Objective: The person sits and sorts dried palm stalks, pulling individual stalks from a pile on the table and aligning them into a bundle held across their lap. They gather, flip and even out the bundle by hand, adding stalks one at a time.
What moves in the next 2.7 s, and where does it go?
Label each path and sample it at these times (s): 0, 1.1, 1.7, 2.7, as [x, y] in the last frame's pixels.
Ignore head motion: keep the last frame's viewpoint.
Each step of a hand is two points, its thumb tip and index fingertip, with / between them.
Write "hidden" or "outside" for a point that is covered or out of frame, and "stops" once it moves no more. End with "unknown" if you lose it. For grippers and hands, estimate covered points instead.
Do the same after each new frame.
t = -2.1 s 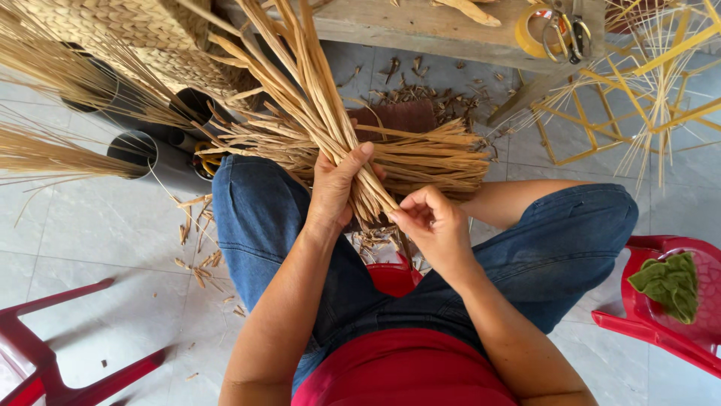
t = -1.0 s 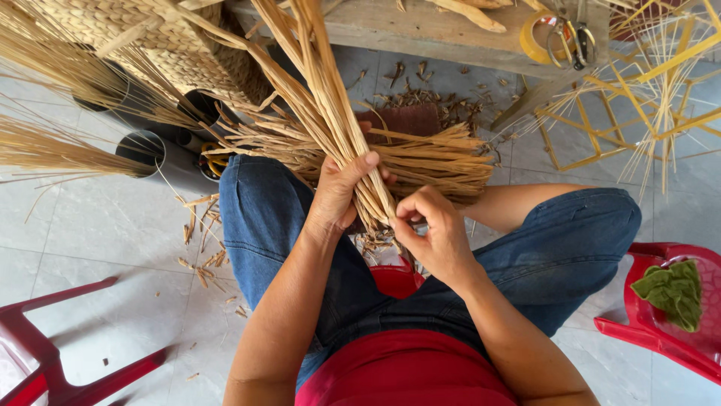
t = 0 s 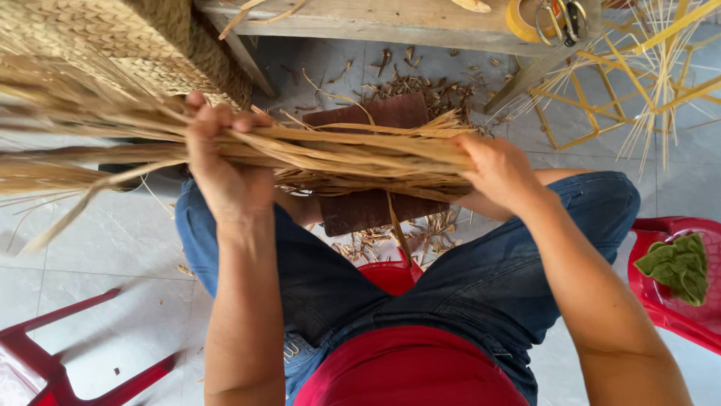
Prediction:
bundle of dried palm stalks: [304, 149] [335, 167] hidden hidden
large stack of aligned palm stalks: [344, 178] [354, 138] [340, 131] [324, 117]
left hand: [208, 124]/[201, 109] [385, 209]/[403, 138] [383, 187]/[391, 132] [363, 199]/[383, 134]
right hand: [455, 171]/[453, 148] [421, 219]/[420, 149] [424, 182]/[403, 139] [410, 204]/[392, 134]

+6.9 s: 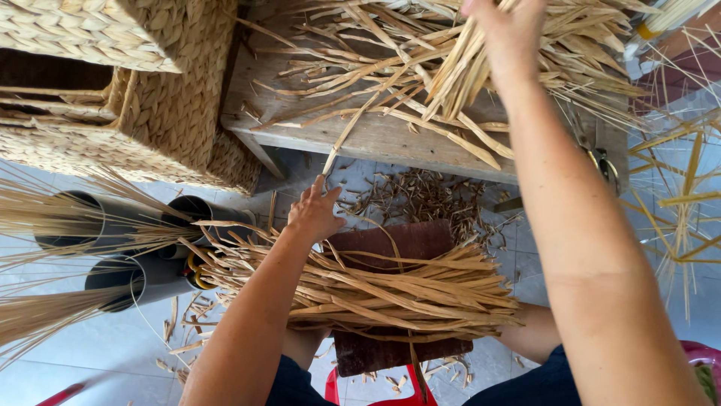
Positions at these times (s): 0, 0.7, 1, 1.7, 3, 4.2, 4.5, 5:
bundle of thick dried palm stalks: [479, 45] [492, 70] [482, 161] [477, 270] [465, 267] [413, 261] [414, 282] [393, 250]
left hand: [345, 224]/[340, 187] [369, 178]/[365, 156] [477, 269]/[436, 162] [486, 370]/[491, 329] [473, 341]/[471, 310] [453, 305]/[454, 273] [450, 330]/[455, 277] [456, 306]/[425, 260]
right hand: [470, 13]/outside [465, 59]/[467, 44] [450, 200]/[439, 172] [512, 289]/[481, 264] [521, 311]/[511, 257] [418, 389]/[445, 315] outside/[414, 371] [483, 326]/[437, 307]

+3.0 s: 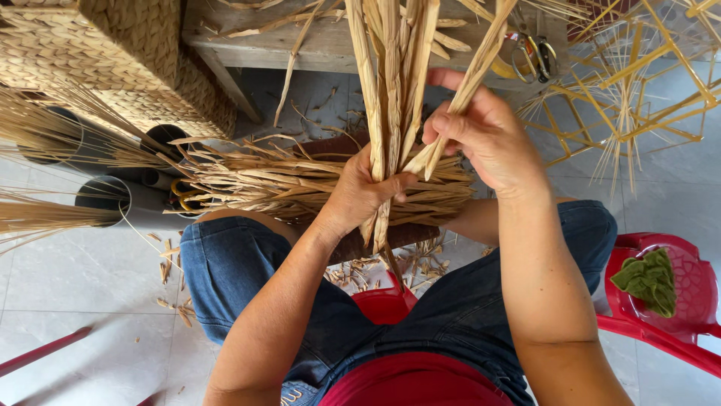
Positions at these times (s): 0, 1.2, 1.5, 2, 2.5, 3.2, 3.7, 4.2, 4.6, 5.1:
bundle of thick dried palm stalks: [394, 101] [352, 107] [353, 121] [341, 116] [330, 108] [327, 127] [307, 126] [299, 179] [330, 190] [332, 199]
left hand: [413, 178]/[410, 154] [391, 144]/[396, 129] [381, 145]/[392, 122] [394, 145]/[367, 114] [384, 136]/[355, 130] [372, 139]/[362, 113] [359, 144]/[352, 125] [48, 169]/[57, 172] [359, 204]/[329, 147] [374, 210]/[395, 171]
right hand: [437, 120]/[428, 80] [366, 215]/[385, 154] [397, 228]/[367, 215] [431, 186]/[393, 183] [376, 224]/[388, 212] [411, 224]/[433, 171] [385, 241]/[389, 210] [463, 196]/[471, 179] [444, 198]/[441, 181] [447, 227]/[455, 189]

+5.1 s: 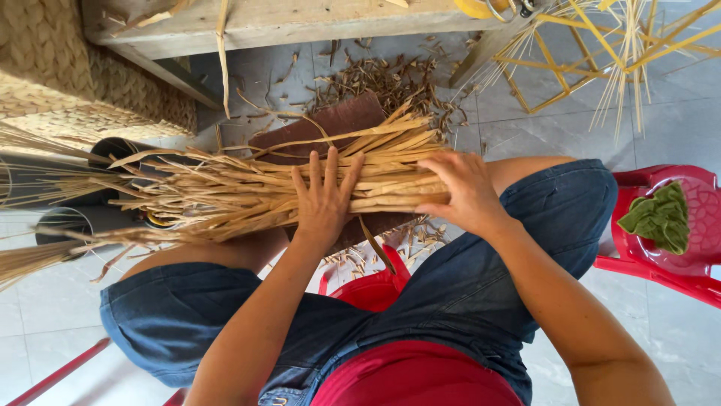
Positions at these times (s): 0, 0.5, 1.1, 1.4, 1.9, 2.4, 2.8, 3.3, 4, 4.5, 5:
large stack of aligned palm stalks: [293, 186] [293, 186] [298, 187] [300, 186] [287, 179] [284, 184] [277, 181] [281, 186] [285, 183] stops
long thin dried palm stalk: [221, 28] [221, 28] [221, 28] [221, 28] [221, 28] [221, 28] [221, 28] [221, 28] [221, 28] [221, 28] outside
left hand: [346, 196]/[359, 153] [349, 194]/[360, 161] [353, 202]/[358, 151] [349, 201]/[346, 139] [350, 209]/[344, 137] [345, 203]/[353, 137] [335, 177]/[341, 135] [337, 189]/[335, 137] [337, 173]/[344, 132] [343, 205]/[337, 130] [325, 87]/[321, 85]
right hand: [423, 209]/[425, 167] [420, 180]/[423, 171] [455, 161]/[458, 157] [480, 148]/[484, 133] [393, 195]/[366, 120] [389, 205]/[363, 137] [376, 198]/[352, 133] [380, 186]/[346, 157] [331, 71]/[325, 43] outside [345, 67]/[350, 53]

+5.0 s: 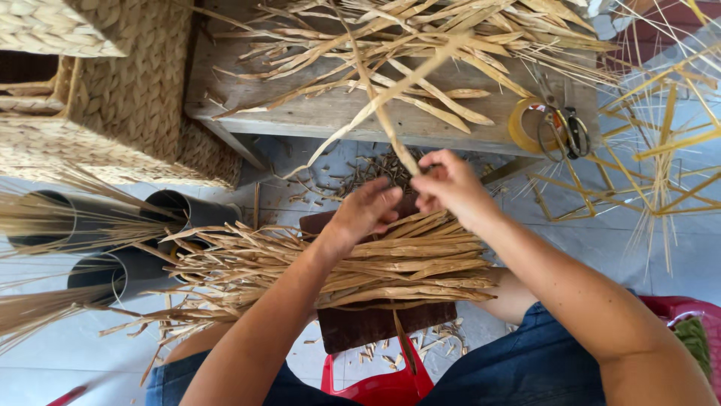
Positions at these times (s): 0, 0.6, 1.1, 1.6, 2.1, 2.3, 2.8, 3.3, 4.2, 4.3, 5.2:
single dried palm stalk: [377, 107] [338, 104] [342, 102] [347, 100] [248, 109] [224, 110] [209, 127] [267, 116] [215, 92] [241, 78] [260, 82]
long thin dried palm stalk: [366, 113] hidden hidden hidden [309, 132] [300, 134] [278, 139] [257, 144] [139, 97] [170, 97] [167, 58]
left hand: [395, 194]/[383, 183] [379, 153]/[384, 144] [351, 148]/[348, 142] [339, 108]/[345, 114] [261, 123]/[286, 131] [241, 139]/[265, 143] [229, 168]/[249, 170] [246, 158]/[243, 142] [276, 154]/[289, 145] [299, 156]/[314, 152] [302, 153]/[316, 156]
right hand: [416, 180]/[420, 166] [398, 124]/[400, 97] [320, 148]/[308, 140] [387, 112]/[380, 100] [381, 183]/[369, 167] [364, 157]/[357, 144] [360, 158]/[360, 152] [321, 185]/[315, 180] [422, 112]/[425, 77] [423, 110]/[426, 71] [388, 75]/[387, 57]

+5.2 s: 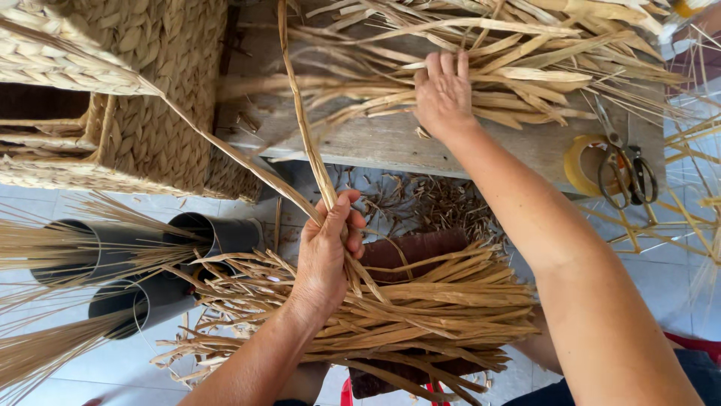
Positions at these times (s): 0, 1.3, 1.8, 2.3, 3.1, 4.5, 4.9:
single dried palm stalk: [302, 118] [292, 113] [299, 107] [296, 105] [417, 218] [339, 270] [338, 275]
long thin dried palm stalk: [231, 152] [213, 161] [214, 158] [220, 180] outside outside outside
handful of dried palm stalks: [473, 62] hidden hidden [490, 48] [520, 272] [408, 326] [412, 323]
left hand: [344, 197]/[357, 199] [340, 186]/[355, 184] [334, 177]/[362, 183] [356, 176]/[375, 171] [452, 307]/[466, 255] [454, 364]/[440, 283] [466, 376]/[457, 297]

